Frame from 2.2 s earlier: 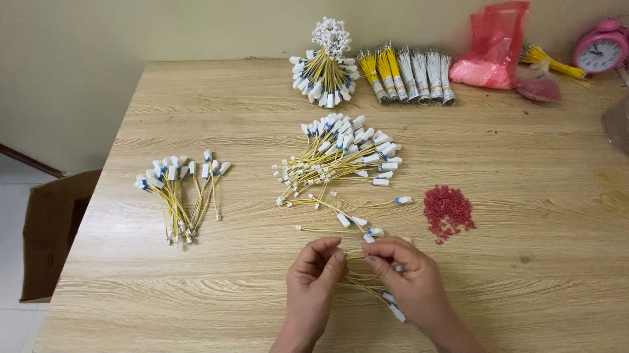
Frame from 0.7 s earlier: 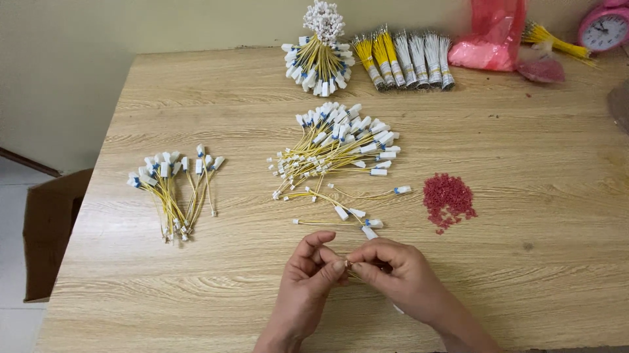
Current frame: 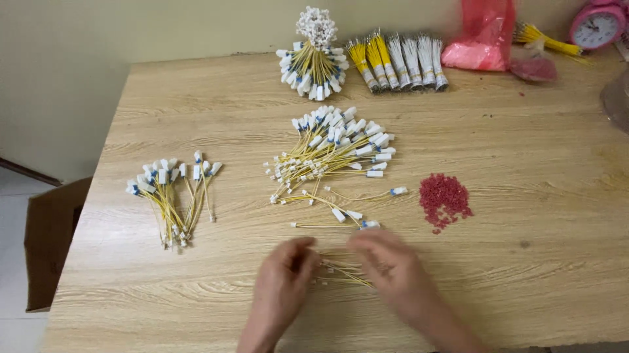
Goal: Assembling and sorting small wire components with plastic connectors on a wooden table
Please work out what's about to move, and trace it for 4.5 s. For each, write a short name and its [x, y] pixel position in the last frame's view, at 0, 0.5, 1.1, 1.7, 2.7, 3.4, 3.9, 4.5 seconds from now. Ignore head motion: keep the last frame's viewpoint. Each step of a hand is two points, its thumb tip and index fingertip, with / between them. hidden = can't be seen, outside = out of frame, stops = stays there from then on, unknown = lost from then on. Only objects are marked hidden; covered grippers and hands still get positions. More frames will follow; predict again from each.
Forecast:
yellow wire with white connectors: [334, 227] [326, 226] [326, 217] [359, 232] [349, 229] [350, 229] [353, 235] [352, 246]
left hand: [314, 256]/[316, 242] [294, 231]/[294, 227] [299, 235]/[301, 226] [336, 238]/[337, 232] [334, 225]/[331, 216] [342, 229]/[335, 214] [343, 231]/[337, 214] [346, 248]/[344, 231]
right hand: [357, 257]/[346, 246] [448, 237]/[448, 229] [441, 232]/[437, 230] [389, 237]/[388, 230] [354, 237]/[349, 222] [347, 234]/[345, 225] [352, 239]/[347, 231] [354, 251]/[344, 246]

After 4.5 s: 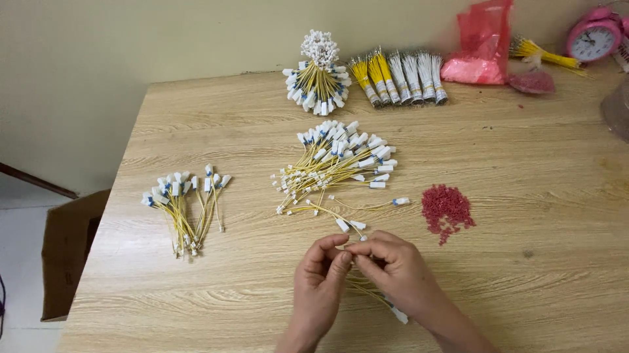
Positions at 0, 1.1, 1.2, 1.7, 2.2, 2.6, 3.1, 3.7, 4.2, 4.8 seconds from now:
yellow wire with white connectors: [354, 254] [366, 260] [366, 260] [366, 260] [366, 260] [366, 260] [366, 260] [366, 260] hidden hidden
yellow wire with white connectors: [367, 208] [365, 193] [355, 194] [352, 215] [352, 218] [357, 222] [360, 230] [365, 241] [356, 249] [348, 264]
left hand: [349, 256]/[346, 239] [333, 201]/[332, 194] [336, 203]/[335, 196] [333, 233]/[333, 224] [329, 236]/[331, 231] [339, 241]/[339, 237] [342, 244]/[341, 237] [346, 252]/[346, 247] [335, 257]/[330, 253] [340, 264]/[334, 251]
right hand: [356, 259]/[346, 254] [440, 247]/[442, 243] [443, 246]/[443, 244] [452, 235]/[447, 240] [439, 244]/[447, 243] [459, 249]/[458, 247] [447, 252]/[445, 245] [397, 263]/[399, 250] [367, 270]/[364, 258] [347, 269]/[340, 263]

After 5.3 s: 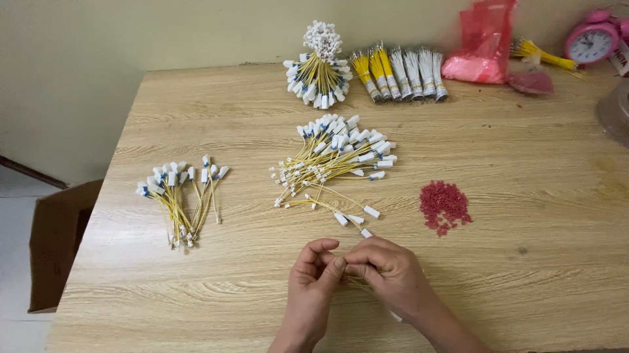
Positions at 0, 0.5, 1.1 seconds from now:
yellow wire with white connectors: [349, 262] [351, 266] [361, 253]
left hand: [342, 260]/[336, 246] [345, 267]/[338, 246] [336, 293]/[330, 236]
right hand: [348, 264]/[343, 262] [353, 268]/[343, 266] [419, 254]/[412, 245]

